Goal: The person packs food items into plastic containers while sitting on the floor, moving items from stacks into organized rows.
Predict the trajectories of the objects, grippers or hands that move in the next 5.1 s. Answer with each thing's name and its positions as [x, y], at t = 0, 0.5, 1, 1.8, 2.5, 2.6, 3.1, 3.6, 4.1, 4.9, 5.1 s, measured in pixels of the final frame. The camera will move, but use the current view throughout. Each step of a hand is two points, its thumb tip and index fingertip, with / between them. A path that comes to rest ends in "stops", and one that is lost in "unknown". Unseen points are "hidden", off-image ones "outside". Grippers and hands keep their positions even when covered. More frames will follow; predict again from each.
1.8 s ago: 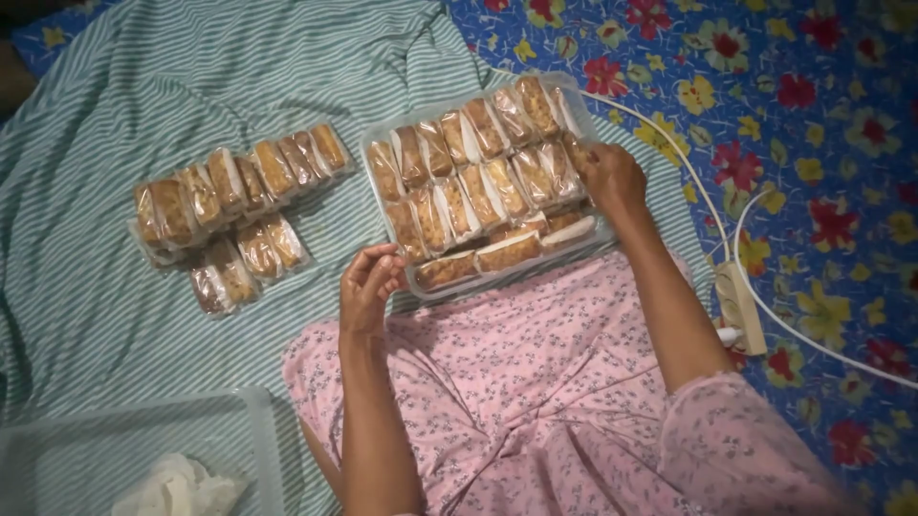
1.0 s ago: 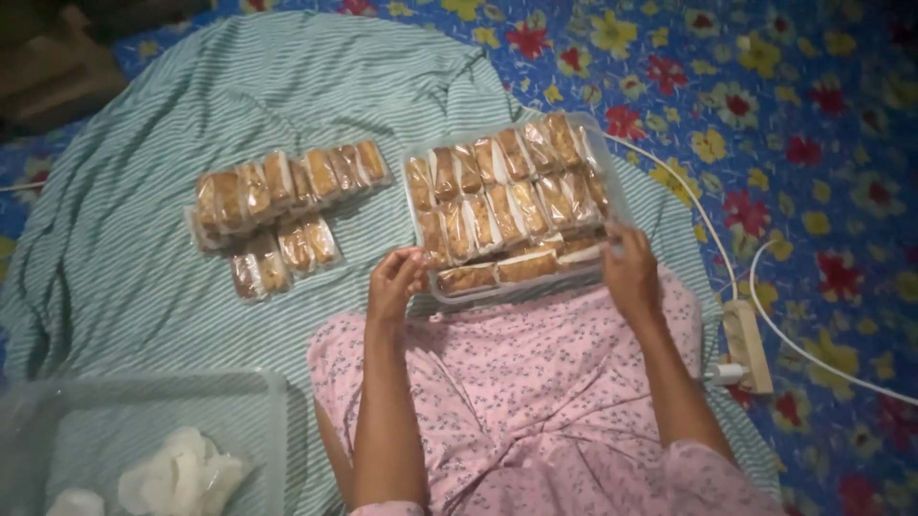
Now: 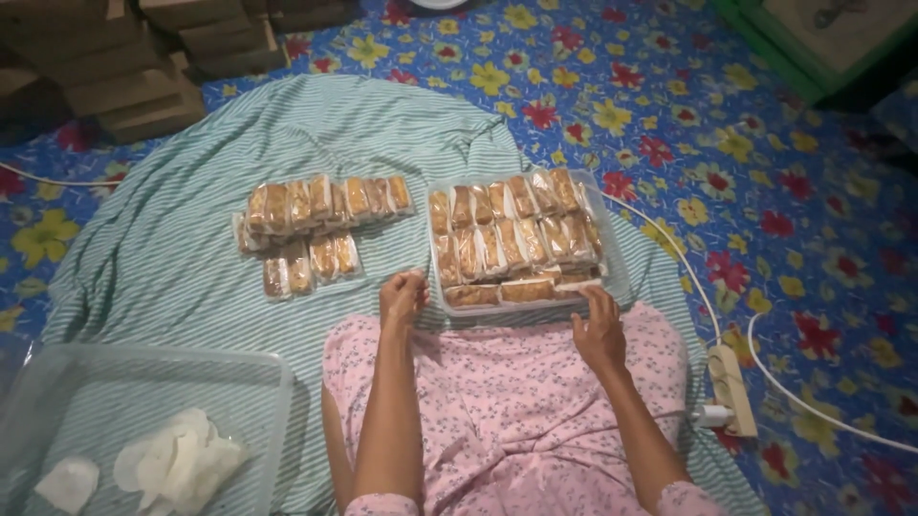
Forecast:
wrapped golden cake slice: [399, 193] [399, 193] [399, 193] [398, 191] [399, 196] [398, 200] [414, 225] [441, 249] [475, 289] [597, 269] [595, 268]
left hand: [422, 273]/[422, 274] [423, 272]/[422, 280] [408, 264]/[408, 262] [403, 256]/[402, 252] [398, 254]/[399, 251] [395, 253]/[395, 251] [408, 247]/[399, 236] [430, 264]/[427, 249] [456, 291]/[459, 280] [447, 277]/[447, 266] [446, 276]/[446, 265]
right hand: [574, 320]/[578, 293] [573, 312]/[576, 291] [443, 236]/[439, 215] [406, 216]/[392, 179] [400, 214]/[394, 185] [398, 210]/[387, 177] [412, 255]/[406, 192] [446, 260]/[469, 221] [474, 283]/[484, 282] [604, 265]/[625, 257] [601, 263]/[625, 255]

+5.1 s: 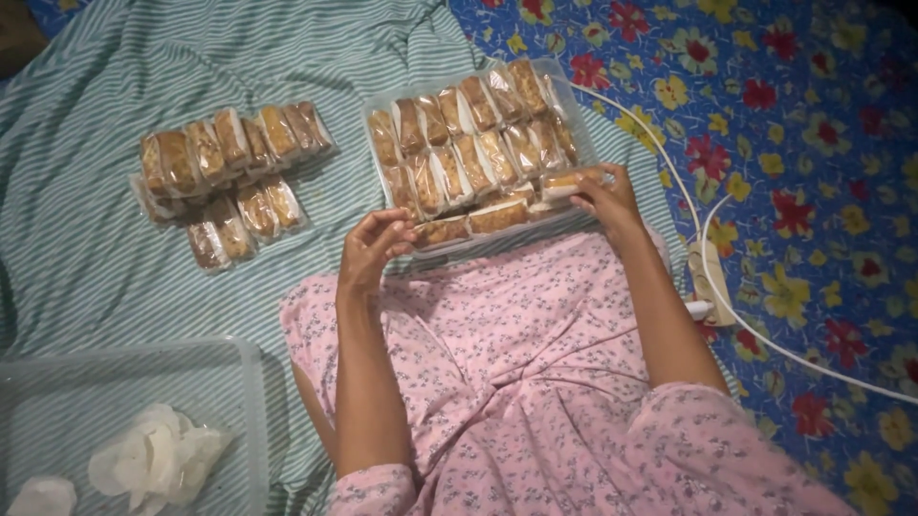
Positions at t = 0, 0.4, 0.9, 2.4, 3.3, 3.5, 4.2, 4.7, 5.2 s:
wrapped golden cake slice: [278, 132] [278, 132] [278, 132] [287, 137] [532, 189] [576, 181] [574, 193] [580, 195] [567, 195]
left hand: [404, 225]/[402, 211] [402, 222]/[399, 210] [395, 217]/[390, 212] [340, 201]/[338, 198] [347, 210]/[340, 204] [347, 212]/[339, 205] [345, 212]/[340, 206] [348, 211]/[342, 206] [352, 211]/[348, 206]
right hand: [578, 178]/[603, 163] [570, 187]/[578, 169] [559, 186]/[561, 166] [284, 165]/[234, 95] [502, 214]/[538, 147] [546, 198]/[598, 145] [541, 205]/[600, 172] [558, 199]/[590, 179] [543, 192]/[565, 155]

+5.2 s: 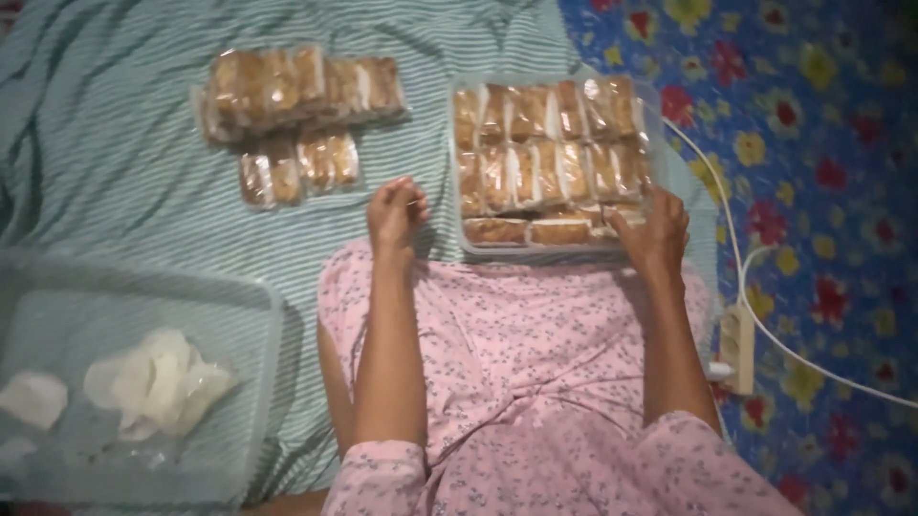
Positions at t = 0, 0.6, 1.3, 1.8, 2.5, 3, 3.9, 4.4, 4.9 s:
wrapped cake slice with white paper: [367, 85] [367, 85] [366, 82] [377, 90] [477, 207] [634, 205] [654, 115] [645, 107] [638, 109]
left hand: [413, 185]/[408, 178] [413, 182]/[409, 174] [401, 171]/[402, 166] [403, 169]/[400, 163] [423, 172]/[419, 169] stops
right hand: [613, 219]/[647, 187] [414, 141]/[403, 81] [371, 121]/[346, 32] [378, 120]/[348, 39] [462, 248]/[488, 151] [601, 221]/[679, 172] [653, 142]/[659, 62] [650, 141]/[648, 67] [640, 128]/[652, 116]

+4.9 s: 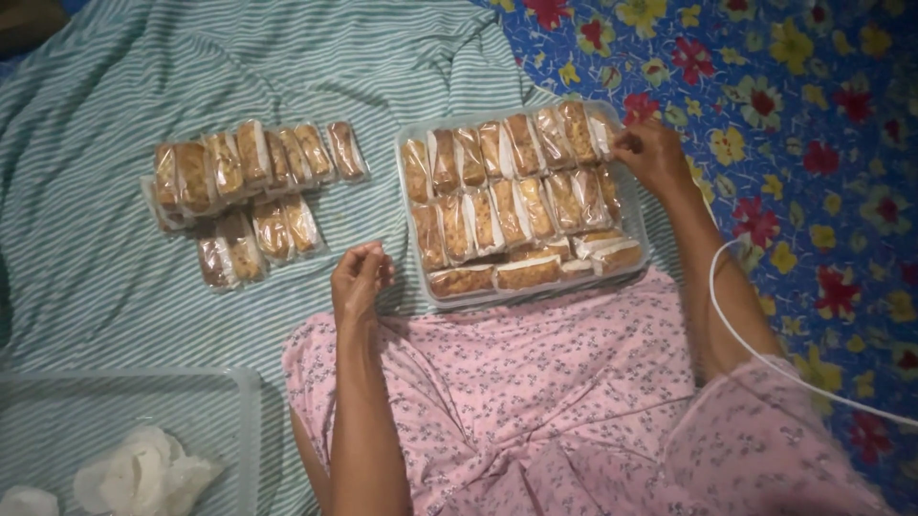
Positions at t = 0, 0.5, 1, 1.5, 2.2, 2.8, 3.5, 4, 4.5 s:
wrapped cake slice with white paper: [604, 133] [580, 126] [607, 134] stops
wrapped brown cake slice: [346, 151] [346, 151] [346, 151] [347, 151] [344, 167] [532, 340] [638, 435] [657, 457] [644, 504]
left hand: [380, 249]/[376, 243] [383, 246]/[380, 239] [390, 252]/[389, 244] [375, 252]/[377, 247] [373, 250]/[374, 241] [373, 261]/[373, 258] [234, 447]/[236, 439] [312, 492]/[325, 442] [354, 506]/[380, 441]
right hand: [606, 158]/[616, 145] [581, 129]/[580, 114] [386, 182]/[351, 131] [364, 196]/[322, 114] [349, 209]/[313, 116] [517, 397]/[555, 291] [626, 501]/[682, 399] outside/[701, 428] outside/[691, 473]

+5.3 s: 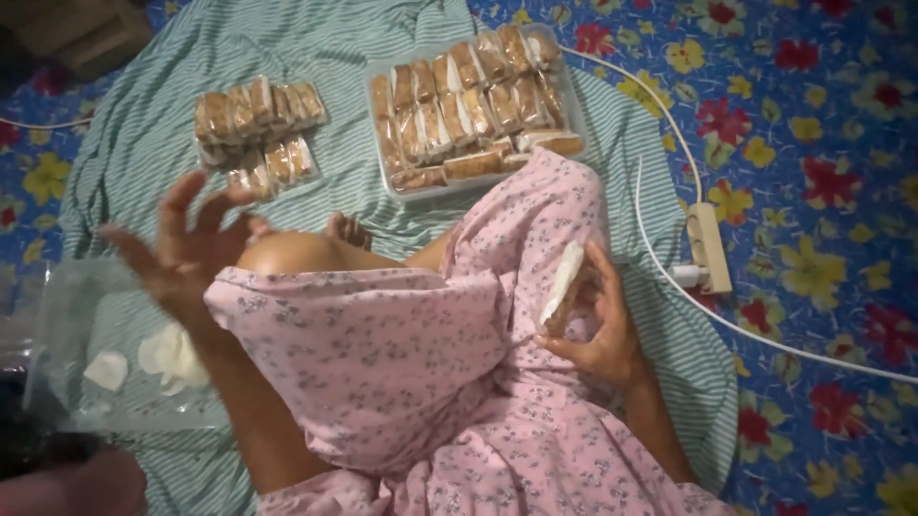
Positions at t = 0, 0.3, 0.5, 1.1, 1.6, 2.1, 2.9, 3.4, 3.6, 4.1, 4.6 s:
wrapped brown cake slice: [564, 288] [523, 284] [491, 288] [492, 274] [479, 205] [459, 125] [463, 140] [453, 144] [436, 136] [434, 141] [439, 146]
left hand: [108, 236]/[202, 176] [124, 272]/[147, 251] [105, 245]/[124, 242] [260, 183]/[244, 187] [352, 124]/[328, 96] [442, 132]/[443, 128] [456, 160]/[455, 133] [448, 161]/[444, 135] [434, 154]/[428, 132] [439, 161]/[431, 145] [442, 165]/[431, 151]
right hand: [540, 345]/[593, 245] [500, 341]/[546, 235] [478, 342]/[509, 239] [473, 341]/[511, 229] [463, 265]/[501, 167] [452, 171]/[469, 88] [477, 132]/[482, 129] [483, 130]/[482, 120] [453, 159]/[455, 153] stops

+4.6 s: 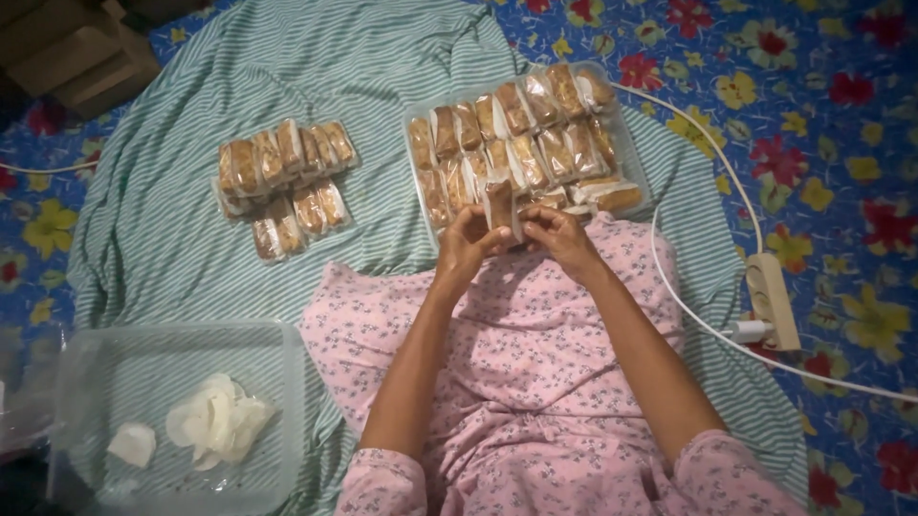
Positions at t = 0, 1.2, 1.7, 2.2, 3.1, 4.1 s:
wrapped cake slice with white paper: [592, 89] [592, 89] [592, 89] [592, 89] [593, 86] [603, 64]
wrapped brown cake slice: [501, 208] [510, 216] [512, 228] [506, 229] [478, 184] [461, 182]
left hand: [507, 232]/[491, 213] [516, 241]/[501, 219] [519, 255]/[510, 230] [510, 255]/[502, 229] [489, 206]/[476, 193] [470, 196]/[463, 191]
right hand: [520, 226]/[521, 215] [516, 233]/[521, 212] [522, 232]/[528, 212] [554, 178]/[555, 170] [597, 111]/[594, 80] [614, 69]/[612, 49]

